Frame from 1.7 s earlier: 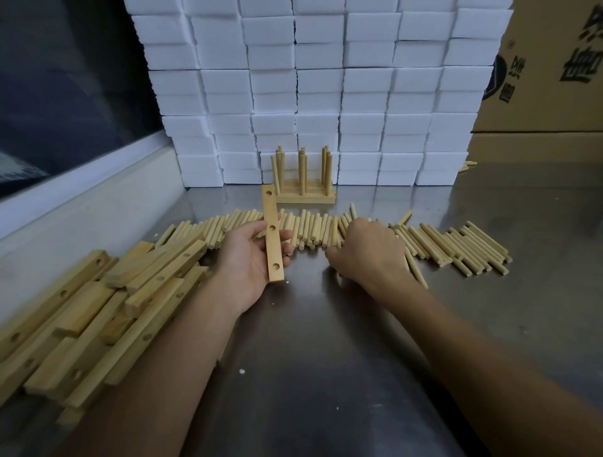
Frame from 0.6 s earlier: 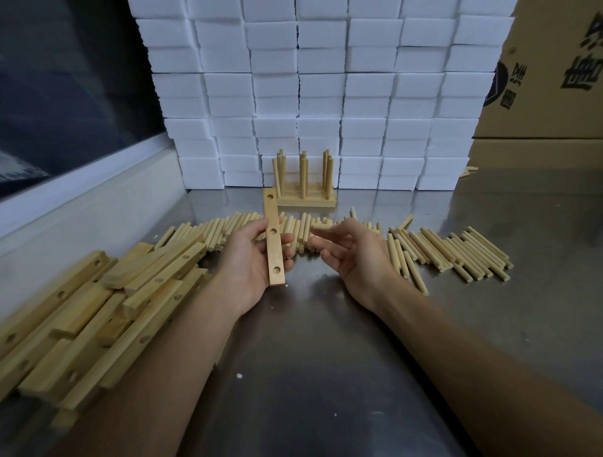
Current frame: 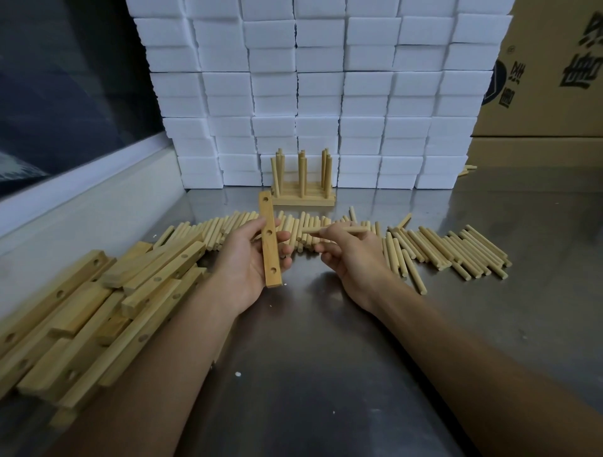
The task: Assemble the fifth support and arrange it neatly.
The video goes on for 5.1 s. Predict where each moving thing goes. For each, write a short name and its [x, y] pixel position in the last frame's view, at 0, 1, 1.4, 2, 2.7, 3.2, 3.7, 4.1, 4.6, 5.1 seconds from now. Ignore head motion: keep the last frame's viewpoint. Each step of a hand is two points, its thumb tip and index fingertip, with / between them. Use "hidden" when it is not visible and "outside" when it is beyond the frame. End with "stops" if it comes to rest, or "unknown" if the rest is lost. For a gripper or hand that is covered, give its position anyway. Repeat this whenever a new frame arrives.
wooden bar with three holes: [269, 238] [276, 239] [277, 238] [282, 246] [288, 249] [289, 251] [285, 274] [283, 275] [278, 270] [275, 262]
thin wooden dowel: [335, 230] [342, 224] [324, 227] [320, 227] [337, 224] [338, 218] [315, 214] [319, 220] [304, 207] [295, 201]
left hand: [270, 217]/[286, 223] [276, 219]/[292, 222] [280, 216]/[289, 219] [294, 224]/[302, 216] [306, 234]/[304, 219] [305, 235]/[306, 223] [294, 244]/[306, 255] [291, 249]/[303, 262] [287, 242]/[300, 252] [280, 236]/[293, 245]
right hand: [319, 232]/[318, 228] [342, 203]/[347, 242] [325, 227]/[319, 225] [314, 224]/[308, 209] [328, 217]/[324, 213] [323, 213]/[325, 214] [307, 218]/[309, 224] [307, 224]/[312, 233] [298, 230]/[308, 208] [352, 228]/[359, 227]

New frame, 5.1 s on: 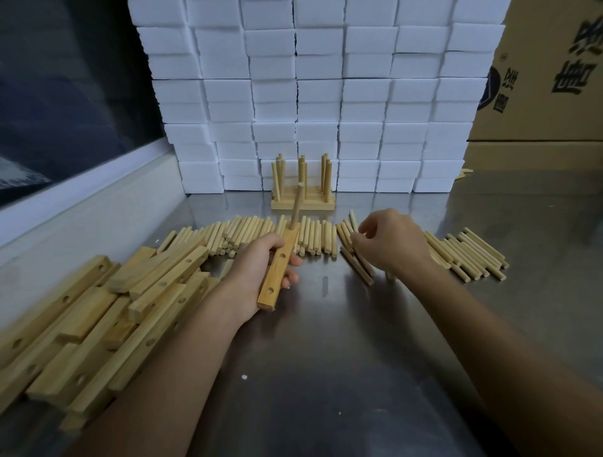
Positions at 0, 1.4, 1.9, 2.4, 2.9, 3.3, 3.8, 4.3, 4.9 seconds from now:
thin wooden dowel: hidden hidden [347, 210] [348, 210] [342, 212] [337, 209] [308, 234] [295, 231] [284, 233]
right hand: [353, 232]/[359, 230] [328, 214]/[332, 224] [343, 206]/[341, 212] [346, 214]/[343, 190] [343, 216]/[333, 194] [337, 204]/[327, 216] [311, 223]/[304, 236] [287, 228]/[289, 231] [276, 233]/[286, 243]

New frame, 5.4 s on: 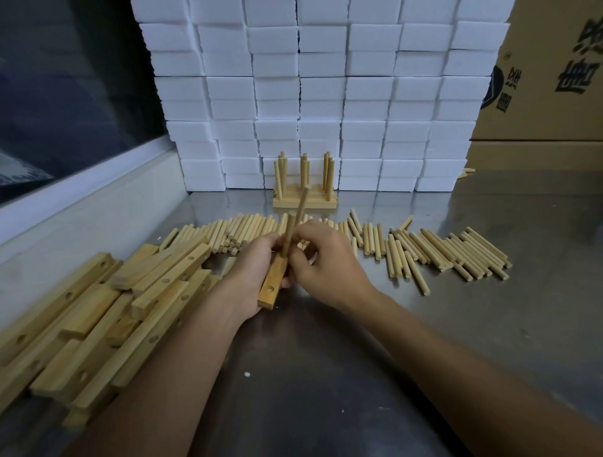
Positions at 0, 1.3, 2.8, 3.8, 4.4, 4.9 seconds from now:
thin wooden dowel: [301, 205] [281, 201] [279, 194] [282, 199] [283, 198] [291, 199]
thin wooden dowel: [287, 236] [273, 226] [280, 224] [280, 226] [282, 224] [287, 224]
thin wooden dowel: hidden hidden hidden [308, 261] [276, 256] [281, 255]
left hand: [283, 234]/[301, 244] [273, 236]/[291, 243] [275, 234]/[295, 243] [274, 244]/[296, 244] [280, 247]/[299, 255] [282, 248]/[295, 244]
right hand: [292, 247]/[284, 248] [356, 258]/[362, 254] [331, 232]/[324, 228] [305, 247]/[298, 263] [265, 262]/[281, 271] [268, 264]/[277, 269]

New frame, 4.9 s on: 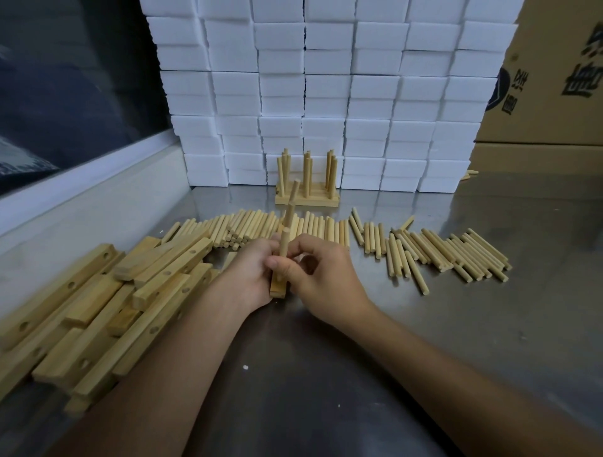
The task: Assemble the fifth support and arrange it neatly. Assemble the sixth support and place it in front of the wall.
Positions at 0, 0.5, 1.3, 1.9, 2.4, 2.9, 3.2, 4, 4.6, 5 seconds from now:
wooden bar with three holes: [281, 261] [281, 258] [282, 253] [296, 243] [297, 243] [308, 211] [307, 198] [304, 207] stops
thin wooden dowel: [293, 196] [293, 198] [284, 201] [262, 203] [262, 203] [279, 178] [282, 167] [282, 182] stops
thin wooden dowel: [288, 221] [289, 227] [290, 226] [298, 212] [299, 210] [314, 181] [310, 170] [307, 183] stops
thin wooden dowel: [282, 251] [287, 254] [296, 258] [334, 222] [335, 219] [348, 188] [340, 173] [331, 184] stops
left hand: [283, 245]/[295, 241] [279, 244]/[289, 245] [276, 235]/[296, 243] [285, 237]/[290, 234] [286, 237]/[290, 231] [290, 237]/[292, 236] [291, 237]/[293, 237] [292, 235]/[296, 235] [295, 236]/[298, 236] [292, 218]/[299, 217]
right hand: [269, 260]/[277, 264] [269, 263]/[285, 268] [275, 282]/[289, 280] [323, 249]/[326, 249] [331, 244]/[328, 247] [346, 214]/[344, 208] [339, 196]/[338, 193] [335, 205]/[333, 207] [338, 199]/[334, 202] [341, 223]/[337, 228]

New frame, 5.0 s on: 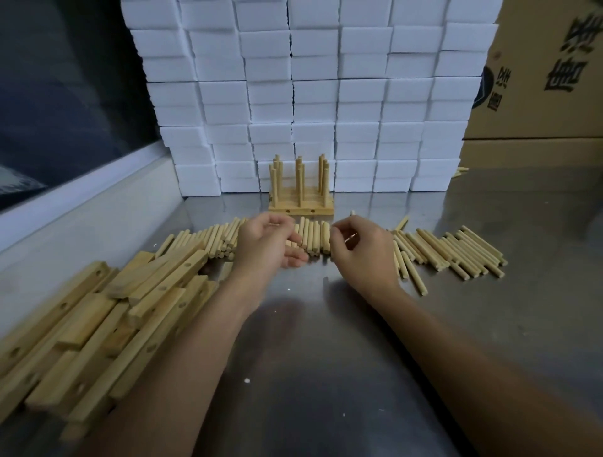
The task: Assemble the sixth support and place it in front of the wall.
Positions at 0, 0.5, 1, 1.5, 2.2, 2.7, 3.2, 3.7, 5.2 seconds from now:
wooden bar with three holes: [224, 275] [229, 317] [249, 305] [273, 276] [279, 265] [284, 264] [284, 263] [285, 263] [276, 264]
thin wooden dowel: hidden hidden hidden hidden hidden hidden hidden [353, 217] [320, 249]
left hand: [286, 225]/[294, 223] [256, 273]/[239, 266] [271, 275]/[277, 261] [288, 242]/[289, 241] [285, 242]/[293, 244] [288, 248]/[293, 242] [289, 246]/[294, 239] [288, 246]/[294, 239] [296, 245]/[297, 248]
right hand: [337, 227]/[332, 232] [338, 225]/[333, 229] [335, 229]/[331, 233] [334, 229]/[329, 233] [336, 228]/[333, 231] [362, 245]/[372, 246] [360, 246]/[371, 252] [363, 222]/[365, 227] [307, 247]/[307, 247]

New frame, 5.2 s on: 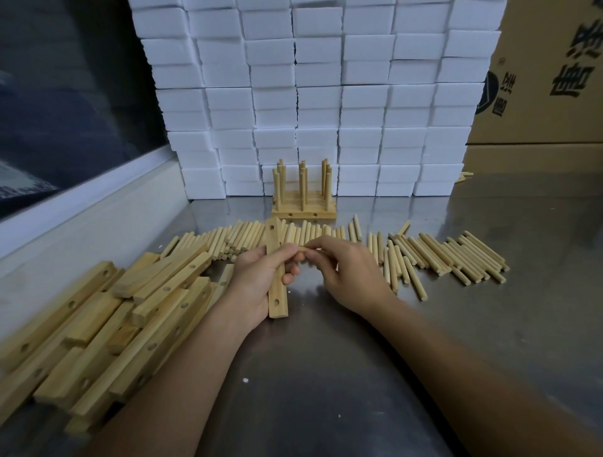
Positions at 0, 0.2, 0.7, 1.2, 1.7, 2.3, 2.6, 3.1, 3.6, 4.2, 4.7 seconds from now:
wooden bar with three holes: [276, 267] [278, 267] [283, 269] [289, 272] [288, 271] [290, 271] [292, 272] [292, 273] [291, 273] [288, 270] [287, 278]
thin wooden dowel: [320, 253] [320, 241] [347, 230] [328, 245] [330, 243] [330, 244] [331, 243] [328, 244] [327, 246] [323, 220] [319, 221]
left hand: [297, 248]/[298, 251] [299, 240]/[299, 245] [294, 242]/[302, 245] [310, 248]/[310, 235] [316, 257]/[305, 228] [316, 262]/[310, 230] [316, 264]/[312, 229] [309, 265]/[307, 231] [308, 262]/[306, 232] [292, 239]/[306, 248] [296, 237]/[310, 255]
right hand: [308, 250]/[307, 250] [319, 239]/[319, 239] [335, 220]/[344, 242] [315, 238]/[322, 244] [320, 240]/[324, 239] [324, 240]/[326, 245] [325, 238]/[332, 257] [324, 240]/[335, 257] [318, 238]/[324, 251] [326, 208]/[321, 214] [318, 210]/[314, 212]

